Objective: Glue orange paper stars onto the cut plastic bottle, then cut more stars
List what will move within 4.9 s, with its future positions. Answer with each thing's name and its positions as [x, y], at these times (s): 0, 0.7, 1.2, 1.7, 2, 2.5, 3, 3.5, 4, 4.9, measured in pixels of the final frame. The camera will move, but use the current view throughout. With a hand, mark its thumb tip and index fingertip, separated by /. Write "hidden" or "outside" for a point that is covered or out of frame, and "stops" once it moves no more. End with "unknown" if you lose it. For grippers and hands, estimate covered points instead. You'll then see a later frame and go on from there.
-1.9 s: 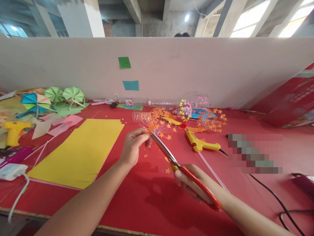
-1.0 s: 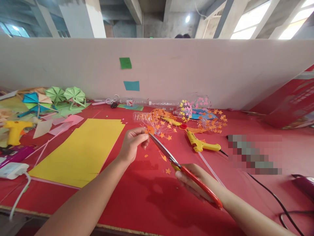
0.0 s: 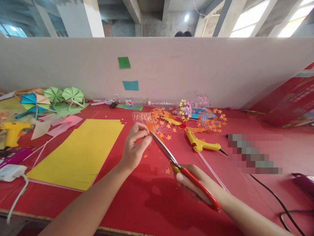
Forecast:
red-handled scissors: [179, 167] [179, 168] [179, 168] [194, 156] [195, 153] [188, 161] [193, 156] [191, 159] [188, 162] [181, 166]
orange paper strip: [157, 138] [157, 139] [158, 139] [163, 144] [169, 149] [176, 160] [179, 158] [176, 158] [170, 173] [150, 137]
left hand: [150, 136]/[149, 147] [152, 136]/[150, 149] [151, 137]/[150, 149] [151, 136]/[150, 140] [162, 146]/[162, 153] [165, 149]/[165, 157] [163, 165]/[157, 172] [177, 163]/[179, 165] [172, 160]/[174, 165] [153, 133]/[149, 131]
right hand: [173, 174]/[185, 188] [172, 171]/[184, 186] [168, 173]/[184, 186] [178, 161]/[185, 169] [180, 160]/[184, 159] [180, 167]/[188, 168] [185, 163]/[194, 165] [180, 166]/[187, 167] [177, 167]/[186, 171] [169, 172]/[186, 179]

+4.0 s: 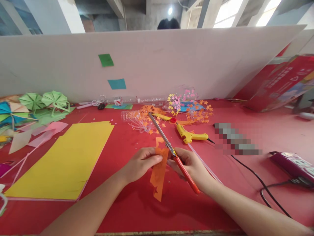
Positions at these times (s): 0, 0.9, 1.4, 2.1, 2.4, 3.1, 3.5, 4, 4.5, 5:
red-handled scissors: [176, 156] [170, 160] stops
orange paper strip: [159, 169] [137, 135] [138, 137] [137, 137] [138, 135] [137, 135] [138, 135] [145, 143] [145, 145] [140, 149]
left hand: [161, 155]/[163, 161] [140, 132]/[136, 130] [140, 132]/[136, 130] [139, 133]/[134, 131] [139, 134]/[134, 131] [140, 133]/[135, 131] [140, 133]/[134, 131] [138, 133]/[139, 135] [137, 134]/[138, 136] [135, 135]/[137, 138]
right hand: [166, 163]/[175, 165] [158, 168]/[175, 172] [159, 166]/[171, 175] [160, 170]/[175, 177] [159, 167]/[172, 176] [158, 166]/[174, 177] [159, 166]/[175, 176] [160, 167]/[174, 175] [161, 170]/[175, 178] [160, 170]/[176, 178]

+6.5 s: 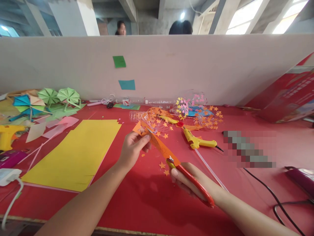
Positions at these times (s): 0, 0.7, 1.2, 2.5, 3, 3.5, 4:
red-handled scissors: [178, 166] [178, 166] [177, 164] [183, 158] [178, 164] stops
orange paper strip: [158, 142] [158, 142] [143, 136] [151, 128] [130, 137] [128, 138] [130, 135]
left hand: [150, 135]/[149, 141] [149, 135]/[150, 139] [144, 130]/[142, 133] [164, 146]/[166, 156] [146, 130]/[145, 145] [143, 130]/[144, 144] [143, 132]/[143, 146]
right hand: [169, 169]/[182, 186] [166, 167]/[182, 183] [164, 169]/[182, 180] [176, 159]/[182, 178] [168, 169]/[184, 182] stops

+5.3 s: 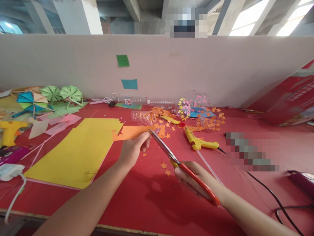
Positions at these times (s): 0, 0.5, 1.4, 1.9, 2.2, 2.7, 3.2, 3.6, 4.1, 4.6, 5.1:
orange paper strip: [134, 132] [135, 135] [145, 142] [143, 143] [142, 143] [134, 134] [134, 129] [138, 120] [139, 117] stops
left hand: [146, 132]/[145, 147] [145, 131]/[147, 146] [156, 139]/[159, 137] unknown
right hand: [169, 170]/[183, 182] [169, 168]/[184, 181] [171, 171]/[177, 189] [170, 170]/[177, 188] [168, 169]/[178, 185] [171, 170]/[181, 184] [171, 168]/[185, 182] [170, 166]/[184, 181] stops

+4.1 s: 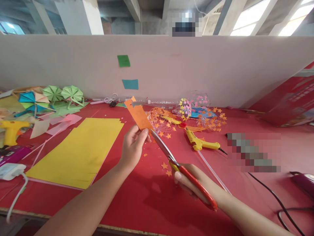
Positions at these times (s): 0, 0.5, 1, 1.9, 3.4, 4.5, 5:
orange paper strip: [140, 117] [140, 118] [141, 118] [141, 118] [137, 134] [141, 119] [145, 117]
left hand: [147, 129]/[148, 135] [148, 130]/[149, 136] [148, 130]/[149, 135] [147, 130]/[148, 137] [150, 136]/[151, 149] [146, 130]/[148, 134] [146, 132]/[149, 137]

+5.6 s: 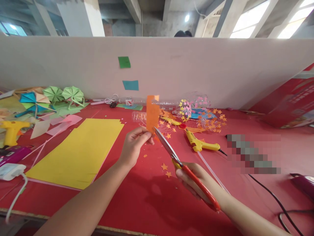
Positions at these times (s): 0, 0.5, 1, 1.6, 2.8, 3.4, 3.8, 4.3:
orange paper strip: [153, 114] [160, 116] [161, 120] [161, 120] [161, 122] [150, 117] stops
right hand: [169, 171]/[187, 182] [168, 172]/[185, 182] [171, 173]/[185, 186] [170, 170]/[184, 184] [167, 172]/[185, 183] [172, 174]/[184, 187] [173, 173]/[182, 188] [170, 169]/[184, 184]

